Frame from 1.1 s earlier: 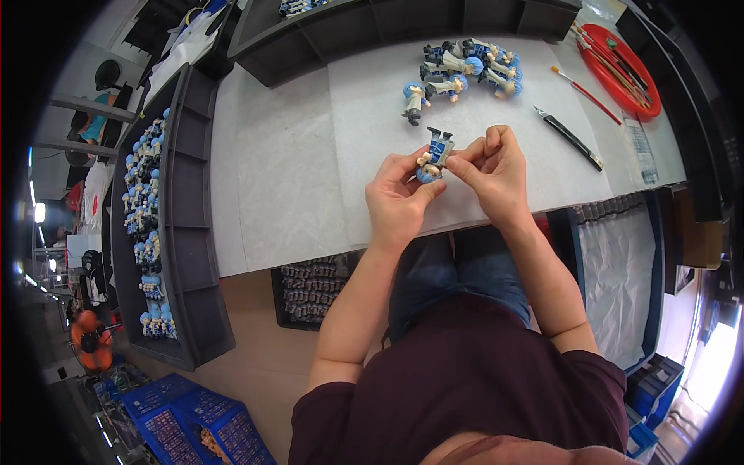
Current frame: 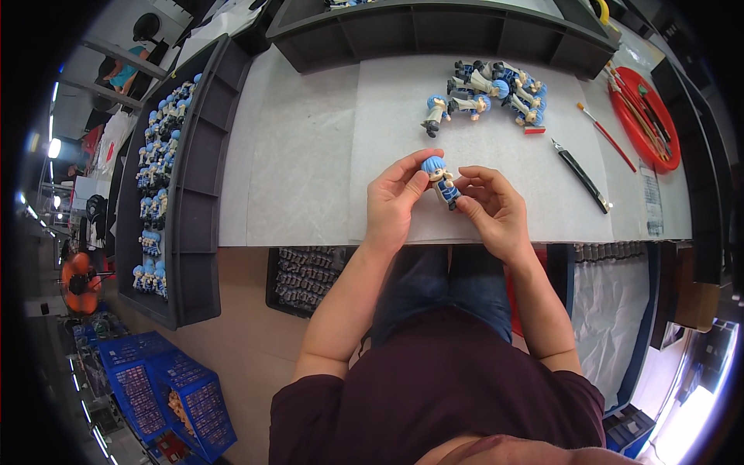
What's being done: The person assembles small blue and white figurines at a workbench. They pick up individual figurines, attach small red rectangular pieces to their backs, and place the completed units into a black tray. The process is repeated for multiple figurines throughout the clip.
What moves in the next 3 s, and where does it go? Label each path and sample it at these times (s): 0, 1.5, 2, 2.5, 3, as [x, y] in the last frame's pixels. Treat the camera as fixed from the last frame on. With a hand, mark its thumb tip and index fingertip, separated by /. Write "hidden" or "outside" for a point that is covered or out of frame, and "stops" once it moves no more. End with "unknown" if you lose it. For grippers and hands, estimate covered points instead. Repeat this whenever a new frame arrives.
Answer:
blue-haired figurine: [443, 183] [438, 186] [637, 252] [570, 272] hidden
left hand: [427, 172]/[432, 150] [426, 169]/[422, 180] [411, 168]/[409, 183] [413, 166]/[411, 184] [434, 177]/[431, 187]
right hand: [459, 202]/[462, 169] [449, 210]/[459, 185] [616, 251]/[650, 238] [569, 278]/[574, 269] [570, 278]/[573, 273]

